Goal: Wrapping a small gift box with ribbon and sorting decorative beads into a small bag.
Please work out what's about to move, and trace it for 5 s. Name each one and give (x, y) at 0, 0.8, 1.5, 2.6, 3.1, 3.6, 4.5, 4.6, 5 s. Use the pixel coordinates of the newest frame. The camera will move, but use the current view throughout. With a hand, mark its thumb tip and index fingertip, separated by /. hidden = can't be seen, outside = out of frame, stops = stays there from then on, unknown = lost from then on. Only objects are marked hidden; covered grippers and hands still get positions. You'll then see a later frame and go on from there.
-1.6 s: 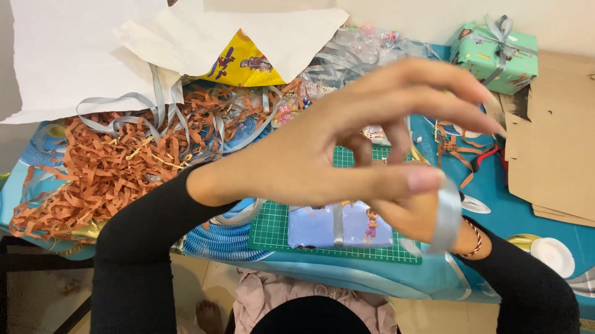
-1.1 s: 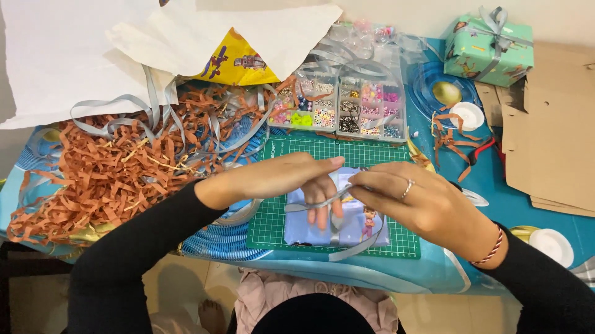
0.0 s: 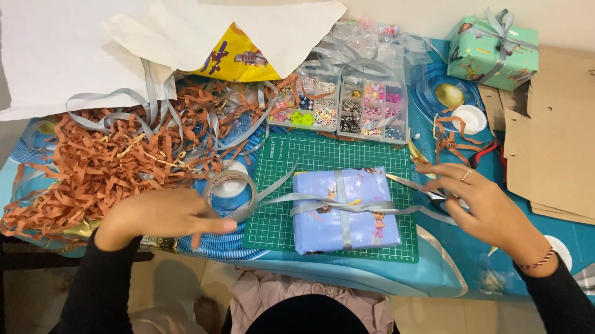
silver gift ribbon: (342, 206) (338, 202) (334, 207) (340, 204) (341, 199) (343, 192) (341, 190) (343, 189) (340, 195)
left hand: (232, 222)/(207, 246) (289, 191)/(294, 187) (327, 192)/(324, 202) (330, 206)/(335, 199) (330, 185)/(340, 189) (337, 194)/(346, 187) (344, 194)/(327, 170) (340, 193)/(328, 172) (335, 190)/(330, 176)
right hand: (446, 201)/(425, 201) (386, 211)/(396, 219) (371, 205)/(370, 217) (360, 210)/(355, 208) (362, 201)/(355, 192) (371, 193)/(357, 175) (354, 196)/(347, 186) (358, 191)/(349, 184) (360, 200)/(346, 197)

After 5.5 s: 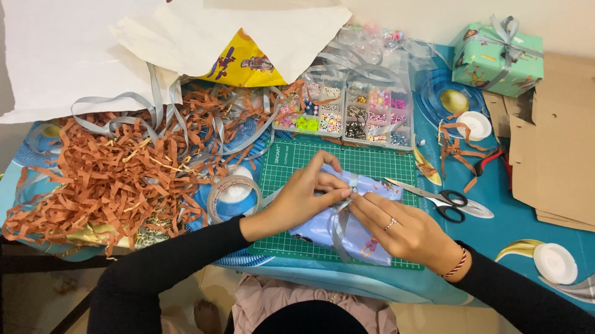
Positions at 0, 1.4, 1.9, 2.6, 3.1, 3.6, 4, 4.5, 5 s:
silver gift ribbon: (348, 198) (346, 207) (343, 207) (343, 208) (345, 207) (340, 211) stops
left hand: (347, 194)/(341, 171) (345, 161)/(344, 166) (345, 161)/(344, 168) (300, 152)/(321, 136) (311, 239)/(286, 194) (293, 230)/(285, 191) (281, 212)/(286, 176) (276, 225)/(271, 189) (283, 238)/(282, 193)
right hand: (361, 207)/(352, 206) (353, 261)/(340, 252) (355, 258)/(330, 253) (425, 253)/(423, 224) (399, 250)/(393, 211) (398, 239)/(385, 204) (417, 225)/(401, 185) (416, 237)/(402, 200) (374, 254)/(385, 213)

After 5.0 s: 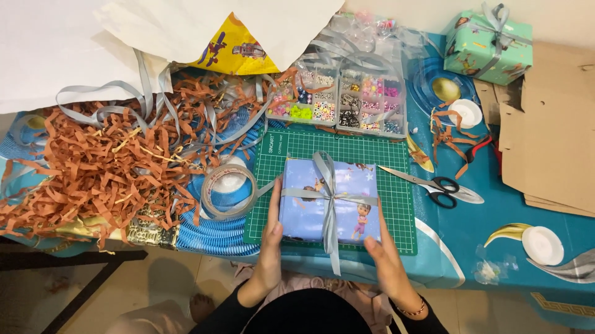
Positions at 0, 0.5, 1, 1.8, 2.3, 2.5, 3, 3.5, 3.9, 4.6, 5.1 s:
blue wrapped gift box: (330, 201) (388, 161) (505, 16) (485, 20) stops
silver gift ribbon: (331, 197) (401, 151) outside (506, 2) stops
left hand: (278, 222)/(276, 179) (304, 213)/(280, 168) (305, 207)/(300, 187) (270, 193)/(272, 179) (235, 136)/(240, 131) (217, 109)/(225, 111) (237, 107)/(235, 102) (238, 102)/(241, 100) (266, 102)/(268, 98) (225, 113)/(224, 109) (244, 95)/(245, 87)
right hand: (368, 237)/(378, 198) (415, 197)/(428, 156) (524, 41)/(556, 2) (341, 160)/(336, 157) (444, 79)/(438, 84) (475, 46)/(466, 54) (451, 58)/(445, 65) (290, 114)/(293, 113) (271, 102)/(264, 91) (283, 85)/(278, 84) (269, 97)/(264, 93)

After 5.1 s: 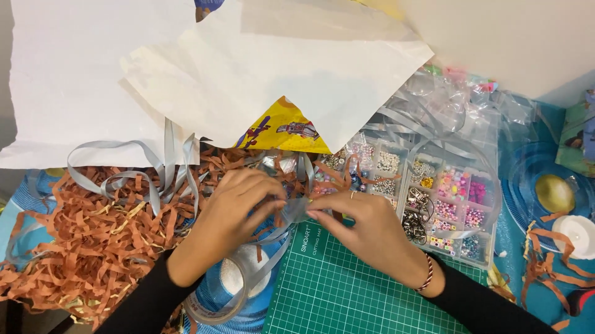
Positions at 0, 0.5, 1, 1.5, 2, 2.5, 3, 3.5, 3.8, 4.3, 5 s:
small clear plastic bag: (296, 210) (333, 223) (370, 282) (376, 283) (373, 283) (370, 283) (378, 291) (379, 280) (379, 273) (373, 267) (373, 272)
yellow bead: hidden hidden hidden hidden hidden hidden hidden (459, 196) (461, 196) (426, 224) (368, 271)
left hand: (280, 204)/(283, 192) (327, 267)/(322, 187) (374, 291)/(390, 272) (373, 294)/(382, 274) (379, 312)/(396, 275) (376, 294)/(379, 283) (380, 304)/(393, 285) (381, 303)/(393, 268) (382, 295)/(391, 259) (378, 287)/(388, 249) (378, 289)/(386, 260)
right hand: (312, 217)/(307, 208) (369, 227)/(352, 232) (430, 268)/(418, 255) (403, 285)/(389, 279) (390, 296)/(382, 293) (402, 308)/(383, 283) (483, 204)/(476, 185) (461, 202)/(458, 192) (468, 203)/(461, 193) (404, 281)/(396, 269) (473, 196)/(472, 194)

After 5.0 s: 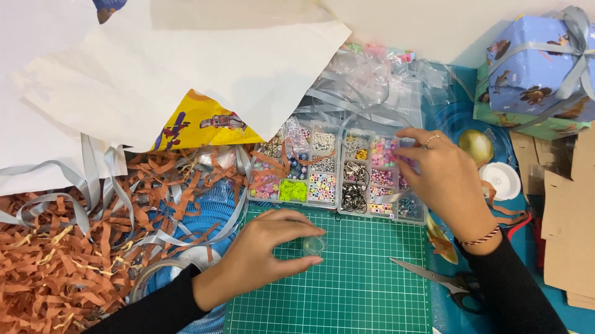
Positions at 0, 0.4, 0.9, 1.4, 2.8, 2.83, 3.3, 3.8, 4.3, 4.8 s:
pale blue bead: hidden hidden hidden hidden hidden hidden hidden hidden (342, 211) (313, 242)
right hand: (399, 159)/(399, 157) (391, 155)/(390, 153) (388, 155)/(391, 156) (389, 155)/(392, 157) (401, 147)/(394, 135) (401, 146)/(393, 134) (399, 145)/(395, 143) (388, 147)/(391, 145) (349, 207)/(348, 205) (378, 156)/(376, 148)

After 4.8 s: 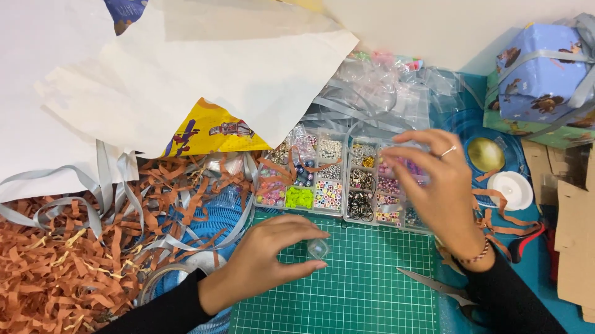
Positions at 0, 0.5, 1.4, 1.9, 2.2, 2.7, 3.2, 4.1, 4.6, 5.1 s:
pale blue bead: hidden hidden hidden hidden hidden hidden hidden hidden (340, 218) (316, 254)
left hand: (323, 265)/(328, 234) (322, 262)/(328, 238) (322, 264)/(328, 230) (322, 264)/(328, 232) (319, 258)/(325, 228) (319, 259)/(325, 229) (319, 259)/(325, 230) (320, 260)/(326, 230) (321, 258)/(326, 228) (323, 274)/(331, 248)
right hand: (384, 164)/(382, 155) (397, 149)/(396, 146) (403, 167)/(400, 165) (411, 162)/(404, 160) (390, 172)/(387, 169) (386, 173)/(381, 167) (390, 182)/(396, 156) (391, 160)/(391, 150) (350, 220)/(348, 207) (335, 234)/(327, 222)

